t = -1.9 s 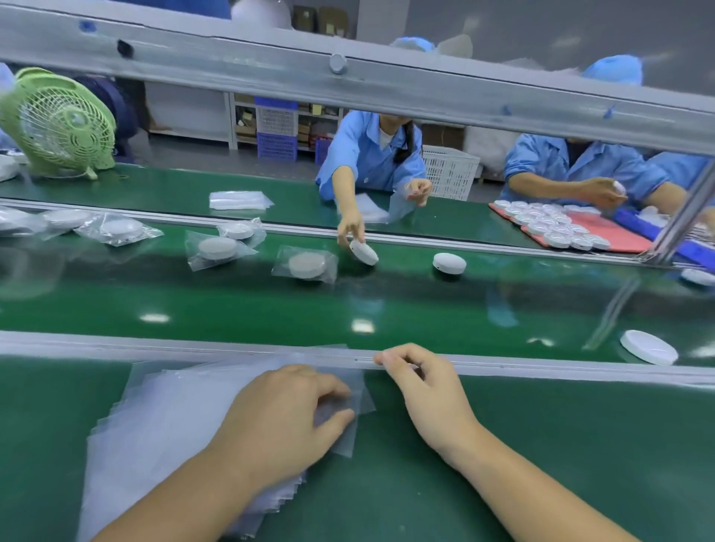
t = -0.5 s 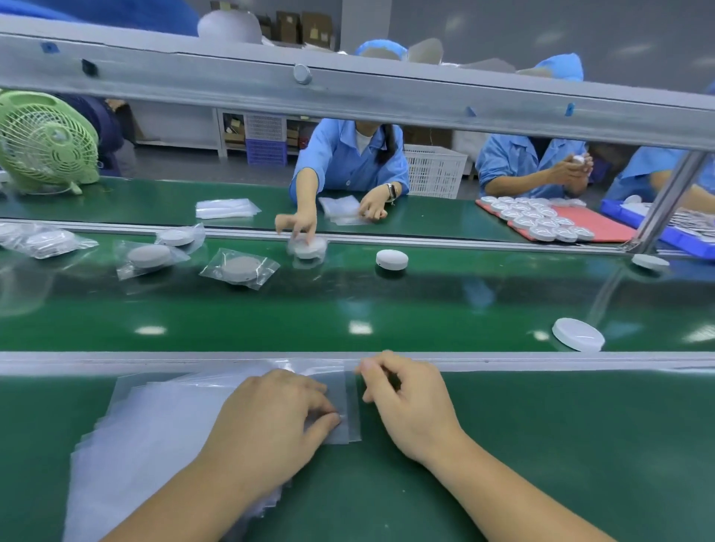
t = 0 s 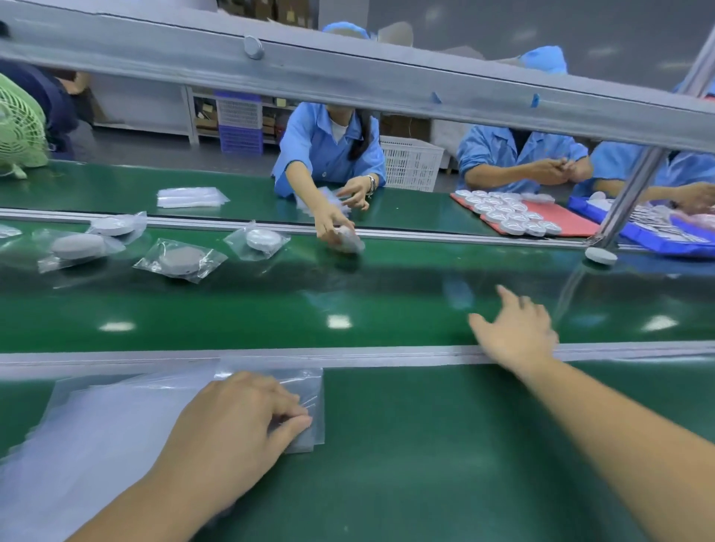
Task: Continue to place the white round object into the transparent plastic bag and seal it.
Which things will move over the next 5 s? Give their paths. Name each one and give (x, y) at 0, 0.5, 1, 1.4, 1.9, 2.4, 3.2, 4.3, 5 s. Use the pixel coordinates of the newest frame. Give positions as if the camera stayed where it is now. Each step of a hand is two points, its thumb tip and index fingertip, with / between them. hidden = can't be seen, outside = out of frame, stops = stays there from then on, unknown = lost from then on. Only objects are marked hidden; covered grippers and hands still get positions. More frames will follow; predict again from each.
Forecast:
white round disc: (469, 320) (436, 314) (271, 379) (258, 332) (229, 252) stops
clear plastic bag: (288, 408) (280, 406) (291, 384) (267, 337) (224, 256) stops
left hand: (312, 416)/(311, 411) (290, 382)/(296, 388) (326, 410)/(316, 349) (260, 341)/(248, 321) (290, 409)/(300, 397) (306, 403)/(307, 394) (308, 426)/(297, 428) (314, 414)/(313, 393) (282, 356)/(263, 308)
right hand: (475, 316)/(498, 291) (455, 304)/(450, 303) (329, 359)/(325, 348) (296, 286)/(315, 323) (271, 262)/(260, 293) (343, 391)/(314, 358) (329, 383)/(315, 390) (308, 393)/(296, 371) (325, 347)/(321, 318)

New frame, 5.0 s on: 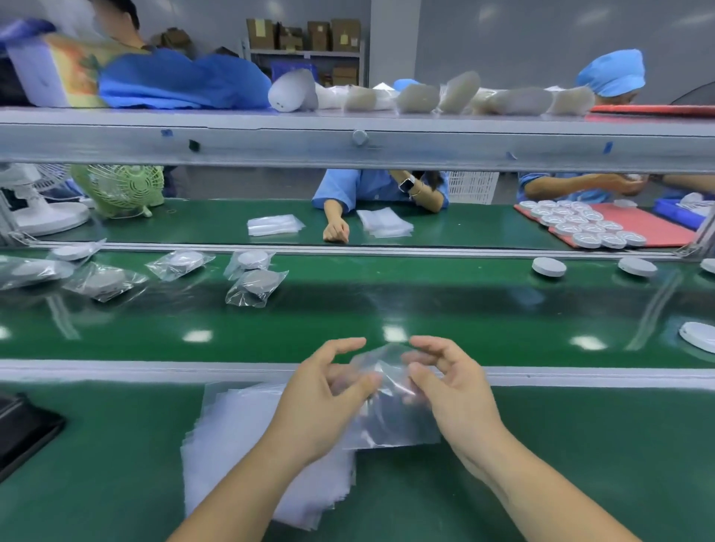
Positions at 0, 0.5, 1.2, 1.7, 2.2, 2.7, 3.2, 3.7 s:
clear plastic bag: (385, 397) (329, 414) (319, 423) stops
left hand: (381, 376)/(362, 335) (362, 461)/(363, 410) (367, 477)/(340, 394) (365, 475)/(347, 403) (360, 468)/(340, 395) (359, 468)/(338, 397) (362, 472)/(341, 396) (342, 437)/(334, 382)
right hand: (411, 367)/(410, 344) (375, 416)/(373, 404) (355, 442)/(343, 435) (361, 437)/(349, 420) (351, 460)/(365, 396) (346, 479)/(360, 403) (343, 479)/(352, 407) (358, 442)/(364, 383)

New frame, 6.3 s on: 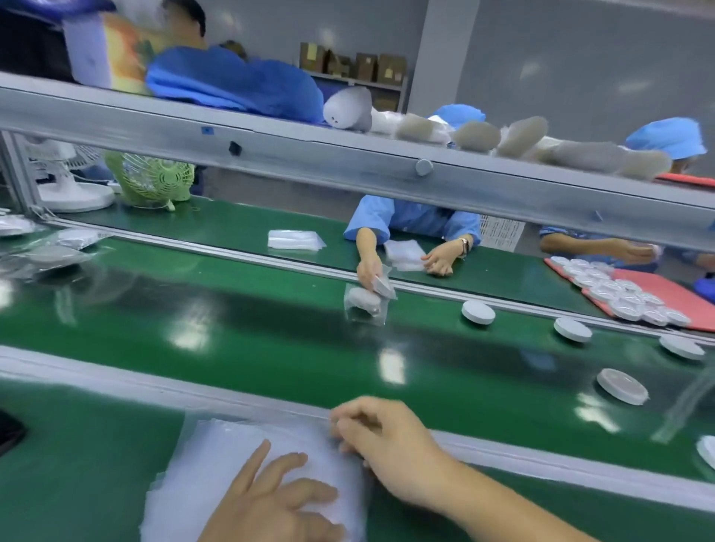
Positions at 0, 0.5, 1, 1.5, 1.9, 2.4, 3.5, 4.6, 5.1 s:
white round disc: (707, 450) (707, 450) (707, 450) (707, 450) (630, 464) (525, 483) (415, 403) (357, 334) (357, 334)
white round disc: (622, 387) (622, 387) (622, 387) (622, 387) (622, 387) (622, 387) (622, 387) (428, 398) (453, 481)
clear plastic bag: (330, 458) (355, 521) (363, 519) outside (410, 520) (407, 502) (420, 401) (361, 349) (361, 349)
clear plastic bag: hidden hidden hidden hidden hidden hidden hidden (369, 448) (385, 458)
left hand: (210, 476)/outside outside/(379, 532) outside (423, 505)/(401, 505) outside/(422, 529) (405, 478)/(404, 478) (377, 447)/(373, 405) (367, 450)/(374, 450) (386, 462)/(388, 463)
right hand: (337, 420)/(327, 418) (380, 521)/(371, 500) (391, 516)/(377, 504) (445, 432)/(440, 409) (560, 404)/(599, 399) (502, 482)/(467, 444) (421, 334)/(429, 365) (446, 409)/(425, 380) (496, 480)/(457, 449)

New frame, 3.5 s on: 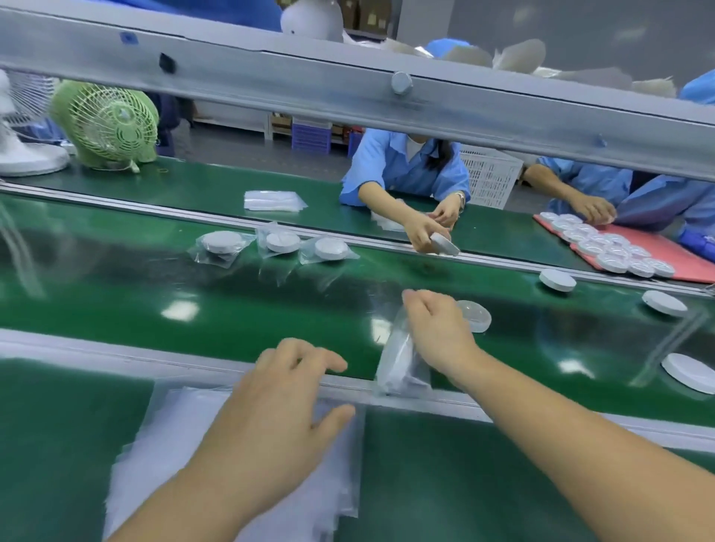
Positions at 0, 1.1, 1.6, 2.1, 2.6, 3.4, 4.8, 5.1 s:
white round disc: (397, 360) (135, 275) stops
white round disc: (473, 316) (414, 351) (435, 431) (432, 429) (416, 456) (415, 264) (336, 259) (336, 259)
white round disc: (690, 372) (690, 372) (690, 372) (690, 372) (690, 372) (690, 372) (430, 477) (412, 323)
clear plastic bag: (402, 358) (138, 274) stops
clear plastic bag: hidden (347, 413) (371, 430) (391, 443) (416, 470) (415, 264) (335, 260) (335, 260)
clear plastic bag: hidden hidden hidden hidden hidden (354, 422) (424, 464) (415, 325)
left hand: (358, 407)/(353, 365) (349, 411)/(357, 410) (369, 422)/(371, 423) (380, 432)/(387, 432) (441, 497)/(430, 419) (373, 454)/(375, 428) (406, 412)/(396, 385) (382, 441)/(373, 421)
right hand: (406, 291)/(415, 323) (432, 366)/(410, 338) (483, 434)/(443, 405) (485, 437)/(439, 407) (444, 447)/(444, 417) (401, 307)/(395, 309) (413, 423)/(421, 449) (441, 292)/(427, 313)

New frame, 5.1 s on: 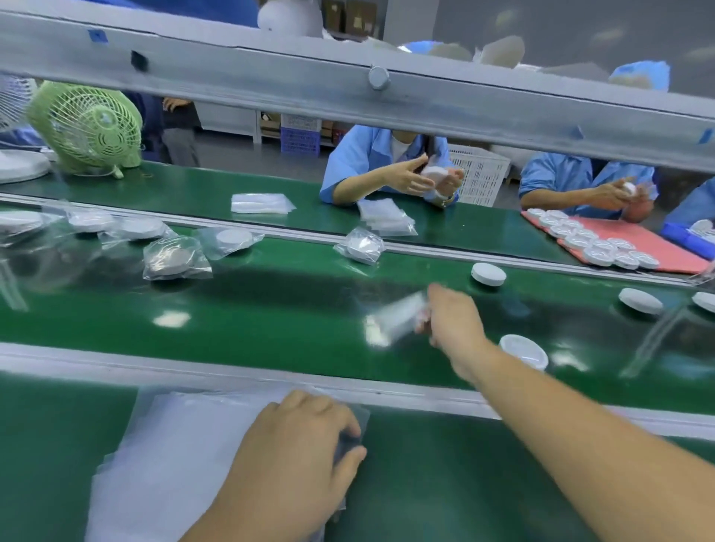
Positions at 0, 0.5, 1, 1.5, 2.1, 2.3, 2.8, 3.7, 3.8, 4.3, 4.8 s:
white round disc: (397, 318) (78, 330) stops
white round disc: (523, 352) (484, 347) (477, 345) (397, 452) (419, 473) (432, 470) (369, 419) (356, 284) stops
clear plastic bag: (397, 318) (77, 332) stops
clear plastic bag: (344, 430) (310, 423) (355, 458) (338, 453) (392, 486) (441, 519) (373, 419) (356, 289) stops
clear plastic bag: hidden hidden hidden hidden hidden hidden hidden (347, 437) (351, 427) (351, 403) (379, 408)
left hand: (372, 440)/(363, 420) (350, 433)/(346, 435) (352, 428)/(359, 440) (351, 412)/(358, 424) (376, 418)/(382, 429) (417, 485)/(413, 411) (368, 415)/(348, 343) (350, 407)/(352, 412) (352, 406)/(349, 411) (341, 400)/(356, 382) (365, 402)/(372, 393)
right hand: (430, 289)/(416, 310) (458, 346)/(468, 330) (466, 354)/(474, 324) (427, 434)/(400, 418) (429, 440)/(414, 419) (443, 413)/(434, 401) (382, 333)/(406, 374) (368, 440)/(344, 410) (360, 429)/(353, 424) (376, 429)/(370, 389) (387, 394)/(383, 392)

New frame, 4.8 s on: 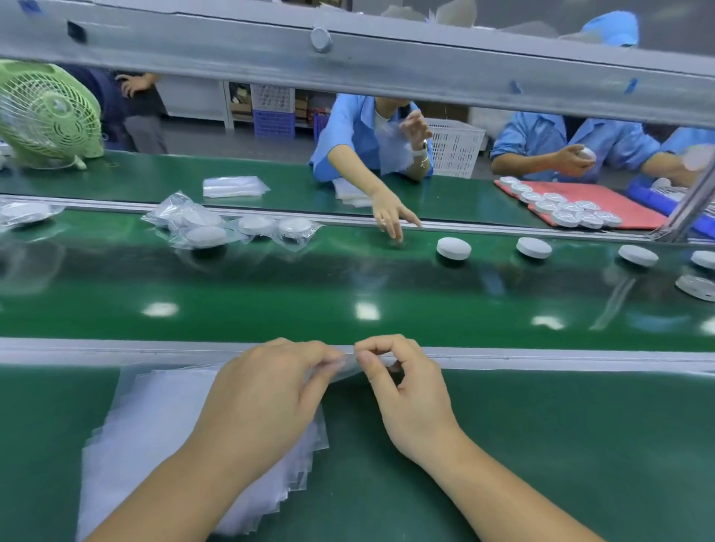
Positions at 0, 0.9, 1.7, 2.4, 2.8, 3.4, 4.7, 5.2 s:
clear plastic bag: (351, 363) (360, 418) (347, 406) (341, 383) (340, 390) (337, 390) (356, 398) (356, 394)
left hand: (336, 357)/(343, 351) (374, 399)/(356, 420) (359, 410)/(356, 405) (348, 387)/(348, 387) (347, 393)/(349, 393) (342, 390)/(345, 394) (362, 419)/(365, 394) (367, 418)/(366, 401)
right hand: (359, 352)/(355, 350) (405, 333)/(360, 370) (395, 335)/(365, 373) (422, 336)/(393, 321) (443, 333)/(415, 315) (402, 336)/(388, 299) (398, 338)/(368, 325) (388, 346)/(361, 335)

